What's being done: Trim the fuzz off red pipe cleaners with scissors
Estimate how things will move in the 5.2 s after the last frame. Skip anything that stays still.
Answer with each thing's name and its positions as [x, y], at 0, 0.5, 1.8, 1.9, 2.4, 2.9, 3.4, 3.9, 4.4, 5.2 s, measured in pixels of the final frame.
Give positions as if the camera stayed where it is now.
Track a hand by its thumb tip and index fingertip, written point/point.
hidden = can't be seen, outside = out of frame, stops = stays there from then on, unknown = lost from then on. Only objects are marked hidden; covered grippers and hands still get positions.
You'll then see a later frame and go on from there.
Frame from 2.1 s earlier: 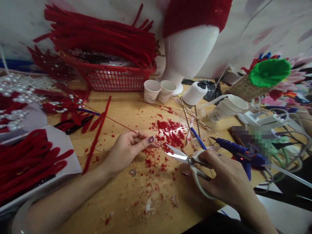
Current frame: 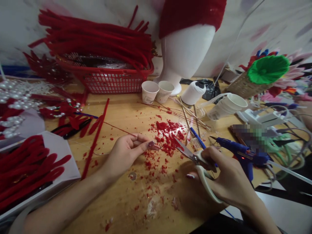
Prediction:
white-handled scissors: [196, 159] [188, 162] [187, 162] [187, 162] [186, 161] [184, 162] [184, 163] [184, 163] [186, 160] [183, 160]
thin trimmed red pipe cleaner: [127, 133] [129, 132] [129, 133] [130, 133] [130, 135] [132, 137] [134, 139] [133, 138] [131, 134] [131, 135]
left hand: [154, 142]/[154, 145] [154, 143]/[155, 145] [154, 144]/[154, 145] [155, 145]/[155, 145] [156, 146]/[157, 147] [157, 148]/[157, 148] [155, 147]/[156, 148] stops
right hand: [193, 169]/[204, 167] [190, 171]/[199, 169] [188, 172]/[198, 167] [188, 171]/[198, 168] [188, 171]/[196, 167] [189, 171]/[193, 165] [187, 170]/[193, 164] [189, 169]/[194, 167] [189, 168]/[195, 163] [186, 166]/[192, 162]

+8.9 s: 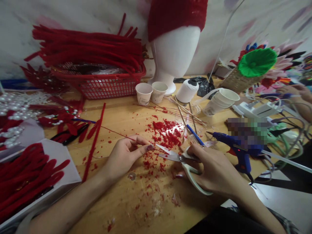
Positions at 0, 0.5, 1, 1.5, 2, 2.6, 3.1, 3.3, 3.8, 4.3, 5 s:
white-handled scissors: [181, 159] [180, 159] [181, 158] [181, 158] [182, 158] [180, 158] [180, 158] [189, 153] [180, 158] [179, 159] [184, 156]
right hand: [184, 167]/[191, 160] [185, 166]/[190, 161] [184, 166]/[191, 161] [184, 162]/[193, 161] [184, 168]/[191, 161] [183, 168]/[189, 161] [184, 164]/[192, 162] [188, 160]/[199, 159] [185, 165]/[189, 158] [182, 168]/[190, 163] [184, 167]/[196, 161]

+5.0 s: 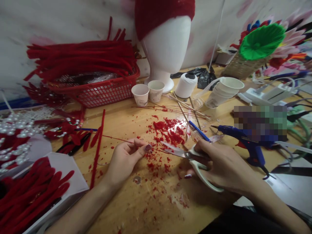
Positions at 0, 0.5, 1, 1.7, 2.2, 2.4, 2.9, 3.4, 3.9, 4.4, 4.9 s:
white-handled scissors: [188, 155] [188, 157] [219, 154] [208, 174] [194, 163] [195, 162] [201, 159] [219, 155] [218, 149] [211, 148] [217, 113]
thin trimmed red pipe cleaner: [128, 141] [129, 142] [120, 135] hidden hidden hidden [151, 118] [151, 118] [151, 118] hidden hidden
fuzzy red pipe cleaner: [98, 148] [98, 148] [98, 148] [98, 148] [98, 148] [98, 148] [98, 148] [98, 148] [106, 153] [101, 149] [83, 174]
short red pipe cleaner piece: [95, 138] [95, 138] hidden hidden hidden hidden hidden hidden hidden [108, 127] [111, 152]
left hand: [151, 145]/[147, 147] [151, 145]/[147, 147] [142, 135]/[140, 139] [153, 135]/[152, 130] [147, 118]/[151, 121] [151, 113]/[154, 118] [133, 106]/[128, 110] [95, 144]/[94, 145] [109, 134]/[103, 141] [109, 130]/[103, 123] [109, 134]/[108, 127]
right hand: [189, 166]/[201, 159] [190, 164]/[203, 163] [234, 168]/[231, 160] [220, 182]/[224, 181] [208, 177]/[205, 170] [207, 173]/[204, 166] [212, 169]/[210, 163] [213, 165]/[212, 158] [216, 161]/[216, 156] [211, 159]/[208, 154] [194, 143]/[202, 126]

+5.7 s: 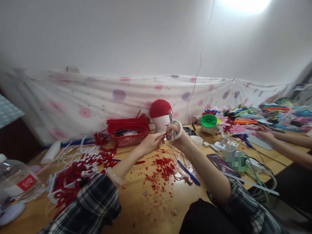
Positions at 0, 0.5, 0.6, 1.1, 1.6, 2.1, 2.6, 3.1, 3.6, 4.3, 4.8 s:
white-handled scissors: [173, 125] [211, 115] [221, 115] [214, 118] [201, 120] [181, 124] [216, 117] [187, 121] [172, 137] [203, 122] [198, 124]
fuzzy red pipe cleaner: [162, 136] [178, 133] [183, 127] [174, 128] [168, 141] [157, 155] [177, 130] [173, 141] [161, 140] [168, 129] [168, 130]
left hand: [165, 137]/[163, 143] [159, 150]/[156, 156] [158, 155]/[153, 161] [157, 152]/[156, 160] [150, 161]/[151, 156] [178, 138]/[176, 145] [145, 157]/[137, 162] [179, 148]/[174, 151] [160, 137]/[161, 139] [143, 146]/[144, 146] [147, 156]/[146, 153]
right hand: [168, 122]/[163, 124] [201, 115]/[209, 118] [209, 115]/[218, 117] [204, 117]/[214, 120] [195, 121]/[203, 124] [175, 128]/[179, 131] [205, 118]/[212, 123] [181, 123]/[186, 125] [170, 148]/[172, 142] [193, 128]/[197, 129] [190, 130]/[195, 132]

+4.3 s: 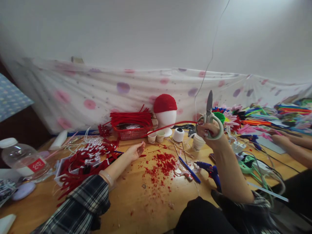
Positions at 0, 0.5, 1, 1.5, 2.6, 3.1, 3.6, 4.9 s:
white-handled scissors: [210, 118] [204, 120] [184, 129] [173, 154] hidden [179, 178] [177, 175] [178, 180]
fuzzy red pipe cleaner: [172, 125] [172, 125] [151, 139] [144, 157] [123, 160] [133, 163] [133, 162] [138, 161]
left hand: [144, 141]/[145, 141] [148, 150]/[147, 148] [157, 153]/[155, 152] [154, 156]/[156, 159] [157, 164]/[156, 165] [158, 166]/[157, 166] [157, 165]/[156, 165] [157, 164]/[155, 164]
right hand: [198, 125]/[202, 126] [195, 127]/[199, 129] [178, 136]/[181, 137] [169, 162]/[171, 161] unknown

